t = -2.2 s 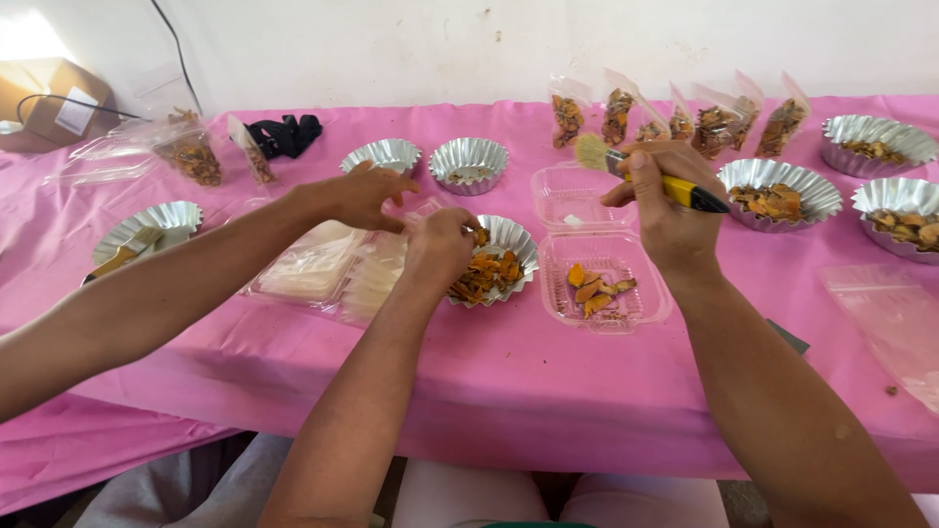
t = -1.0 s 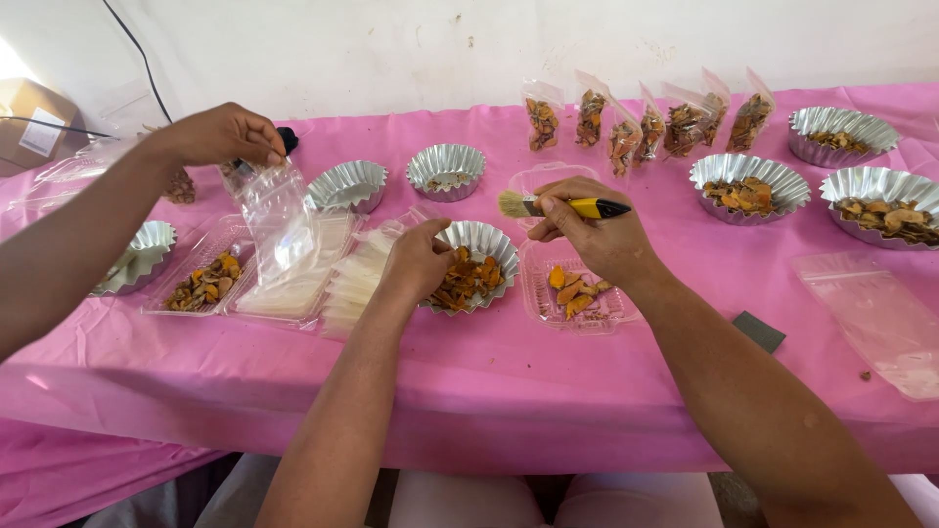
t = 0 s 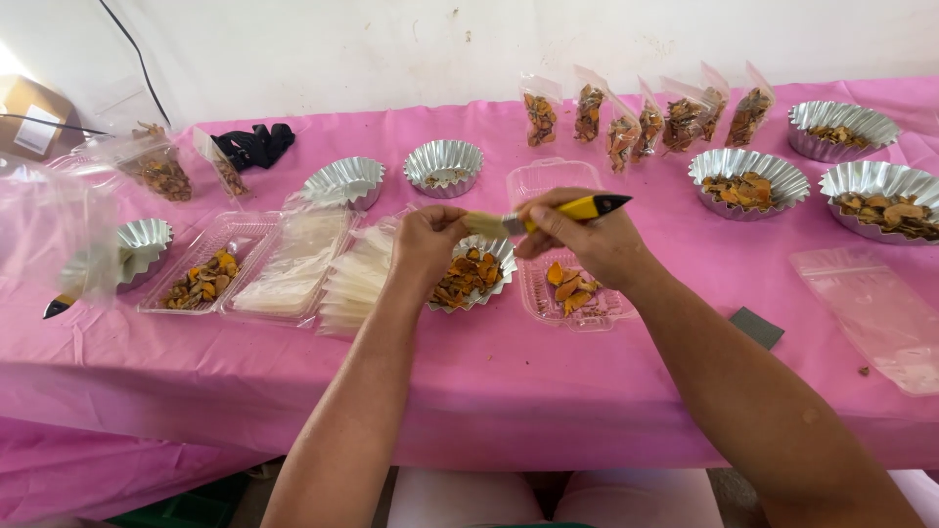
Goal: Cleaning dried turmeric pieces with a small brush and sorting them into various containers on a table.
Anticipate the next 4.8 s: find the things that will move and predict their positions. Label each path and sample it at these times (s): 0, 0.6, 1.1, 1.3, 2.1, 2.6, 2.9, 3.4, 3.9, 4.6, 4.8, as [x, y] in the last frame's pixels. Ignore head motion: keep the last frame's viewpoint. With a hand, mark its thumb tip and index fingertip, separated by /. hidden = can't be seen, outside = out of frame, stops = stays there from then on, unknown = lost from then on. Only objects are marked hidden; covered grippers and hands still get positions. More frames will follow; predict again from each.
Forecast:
yellow-handled paintbrush: [546, 216] [585, 181] [635, 153] [628, 159] [551, 217] [574, 200] [587, 186] [645, 144] [636, 153] [565, 194] [548, 211]
dried turmeric piece: [467, 221] [485, 216] hidden hidden hidden hidden hidden hidden hidden hidden hidden
dried turmeric piece: hidden hidden hidden hidden [467, 235] [479, 235] [488, 226] hidden hidden hidden hidden
left hand: [474, 221]/[473, 219] [483, 210]/[480, 207] [502, 243]/[512, 236] [463, 267]/[468, 260] [472, 217]/[478, 211] [487, 223]/[490, 217] [482, 213]/[484, 202] [553, 235]/[551, 224] [471, 252]/[475, 251] [469, 234]/[468, 222] [472, 227]/[468, 214]
right hand: [535, 212]/[521, 218] [595, 162]/[578, 172] [636, 135]/[623, 141] [624, 140]/[611, 149] [541, 203]/[532, 214] [564, 189]/[554, 194] [580, 170]/[566, 177] [655, 128]/[636, 133] [637, 134]/[622, 141] [549, 188]/[538, 189] [537, 207]/[520, 212]

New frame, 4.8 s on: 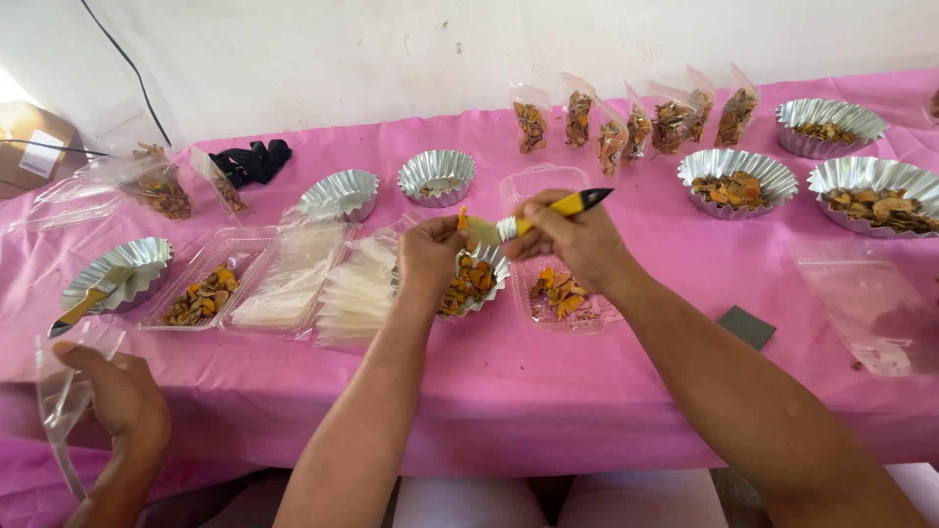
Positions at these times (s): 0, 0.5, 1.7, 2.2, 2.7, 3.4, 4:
yellow-handled paintbrush: [538, 217] [557, 206] [562, 203] [634, 149] [630, 153] [624, 157] [539, 232]
dried turmeric piece: [462, 221] [474, 238] [476, 215] [545, 262] hidden hidden hidden
left hand: [466, 234]/[462, 221] [480, 250]/[469, 218] [473, 219]/[426, 172] [539, 262]/[544, 240] [461, 273]/[465, 264] [464, 273]/[464, 266] [468, 237]/[470, 229]
right hand: [527, 213]/[511, 218] [545, 192]/[526, 193] [560, 182]/[543, 196] [647, 127]/[625, 135] [637, 131]/[622, 139] [629, 134]/[619, 142] [518, 225]/[516, 237]

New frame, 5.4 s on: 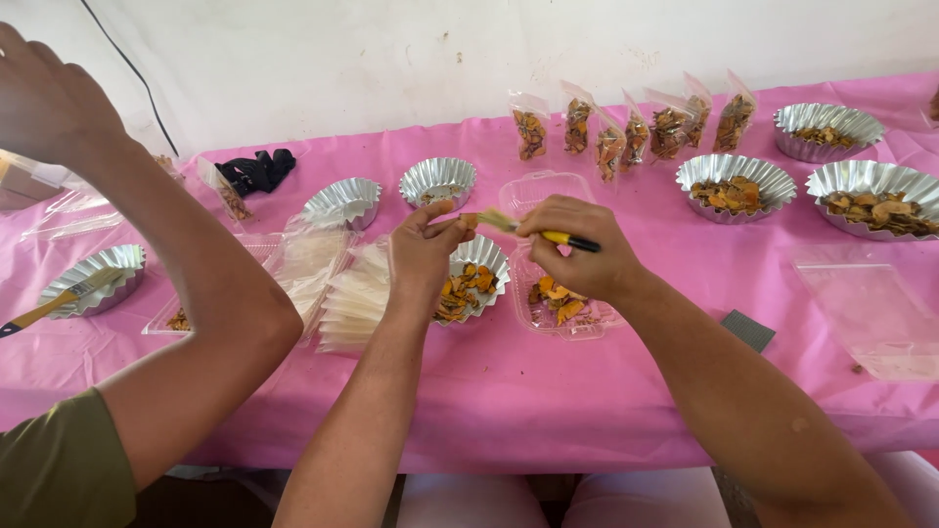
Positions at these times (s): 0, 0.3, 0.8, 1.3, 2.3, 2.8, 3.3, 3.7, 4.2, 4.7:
yellow-handled paintbrush: [538, 232] [530, 241] [576, 192] [574, 195] [565, 188] [542, 208] [547, 227] [558, 208] [582, 184] [579, 188]
dried turmeric piece: hidden hidden hidden hidden [482, 229] [509, 218] [473, 234] [483, 232] hidden hidden
left hand: [466, 225]/[452, 202] [468, 226]/[449, 203] [504, 265]/[531, 241] [452, 262]/[459, 260] [481, 227]/[482, 214] [505, 223]/[504, 212] [478, 231]/[475, 218] [479, 229]/[476, 218] [491, 259]/[503, 252] [483, 280]/[484, 275]
right hand: [532, 236]/[518, 237] [521, 242]/[506, 242] [568, 191]/[558, 187] [563, 196]/[553, 194] [551, 184]/[537, 173] [520, 220]/[515, 214] [529, 237]/[519, 229] [543, 214]/[533, 203] [572, 190]/[562, 182] [566, 196]/[557, 188]

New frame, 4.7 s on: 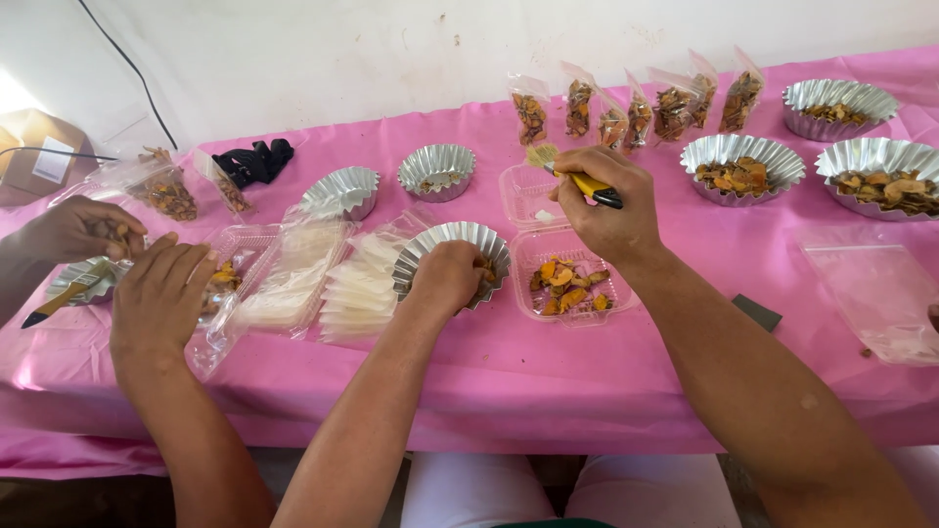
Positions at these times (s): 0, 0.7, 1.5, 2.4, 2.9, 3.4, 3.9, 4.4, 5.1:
yellow-handled paintbrush: [574, 175] [527, 214] [535, 207] [540, 205] [577, 170] [574, 175] [573, 177] [539, 218] [561, 194]
dried turmeric piece: hidden [466, 229] [496, 212] [463, 215] [541, 248] hidden hidden hidden hidden
left hand: [480, 269]/[481, 264] [465, 223]/[466, 222] [490, 219]/[492, 210] [454, 216]/[442, 197] [541, 245]/[544, 226] [467, 278]/[472, 273] [476, 269]/[476, 262] [458, 247]/[461, 239] [462, 230]/[469, 220]
right hand: [560, 182]/[550, 175] [520, 220]/[510, 218] [513, 210]/[509, 207] [517, 209]/[506, 209] [564, 170]/[554, 164] [561, 177]/[553, 175] [559, 180]/[552, 177] [524, 224]/[513, 223] [542, 196]/[531, 187]

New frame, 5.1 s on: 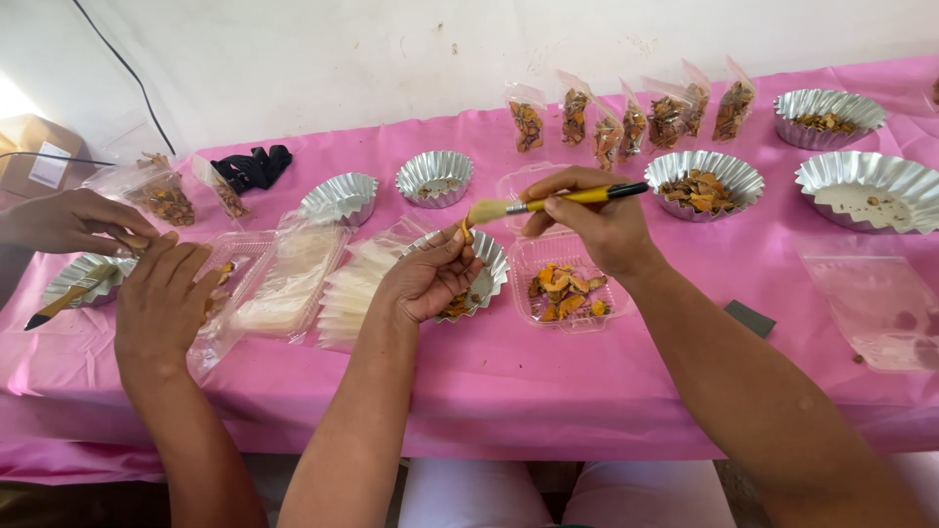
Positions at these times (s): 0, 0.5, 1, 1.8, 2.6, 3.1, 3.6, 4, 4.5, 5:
yellow-handled paintbrush: [558, 201] [564, 205] [586, 169] [573, 184] [539, 218] [539, 213] [528, 225] [516, 225] [546, 204] [583, 166]
dried turmeric piece: hidden hidden hidden hidden hidden [467, 238] [498, 232] [494, 233] [467, 232] [534, 247]
left hand: [460, 237]/[467, 226] [461, 242]/[474, 235] [542, 252]/[550, 235] [440, 261]/[446, 255] [455, 261]/[462, 256] [457, 244]/[463, 242] [499, 236]/[494, 228] [492, 234]/[492, 232] [462, 237]/[457, 232] [519, 244]/[525, 233]
right hand: [539, 203]/[528, 194] [558, 207]/[542, 206] [573, 168]/[563, 165] [559, 185]/[547, 183] [524, 219]/[518, 218] [525, 217]/[520, 215] [505, 233]/[501, 220] [514, 243]/[503, 239] [531, 211]/[523, 205] [572, 168]/[564, 166]

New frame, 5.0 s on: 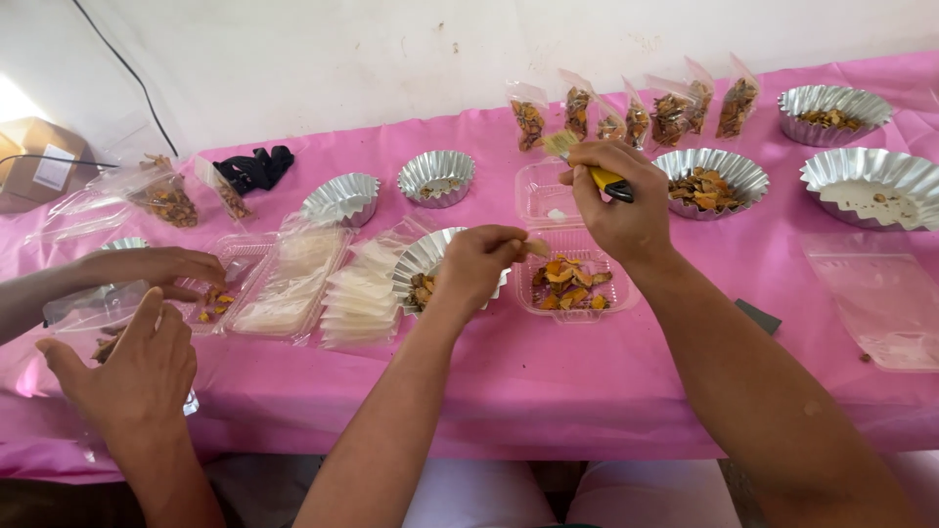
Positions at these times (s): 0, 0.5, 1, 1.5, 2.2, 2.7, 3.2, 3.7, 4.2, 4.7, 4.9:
yellow-handled paintbrush: [587, 166] [576, 180] [564, 191] [531, 224] [564, 181] [550, 219] [634, 148] [616, 162] [599, 172] [535, 224] [525, 225]
dried turmeric piece: hidden hidden [452, 253] [459, 245] [463, 231] [468, 233] hidden hidden hidden hidden hidden
left hand: [522, 244]/[528, 233] [443, 277]/[451, 272] [451, 258]/[451, 253] [459, 240]/[458, 239] [461, 225]/[460, 226] [468, 227]/[467, 226] [531, 249]/[548, 243] [455, 275]/[456, 270] [445, 263]/[449, 262] [468, 243]/[472, 241] [465, 244]/[465, 242]
right hand: [575, 168]/[567, 165] [566, 185]/[557, 183] [548, 199]/[537, 197] [514, 231]/[501, 227] [568, 163]/[548, 169] [547, 196]/[543, 208] [632, 128]/[624, 140] [612, 140]/[601, 155] [593, 151]/[583, 165] [527, 218]/[527, 226] [508, 220]/[507, 223]

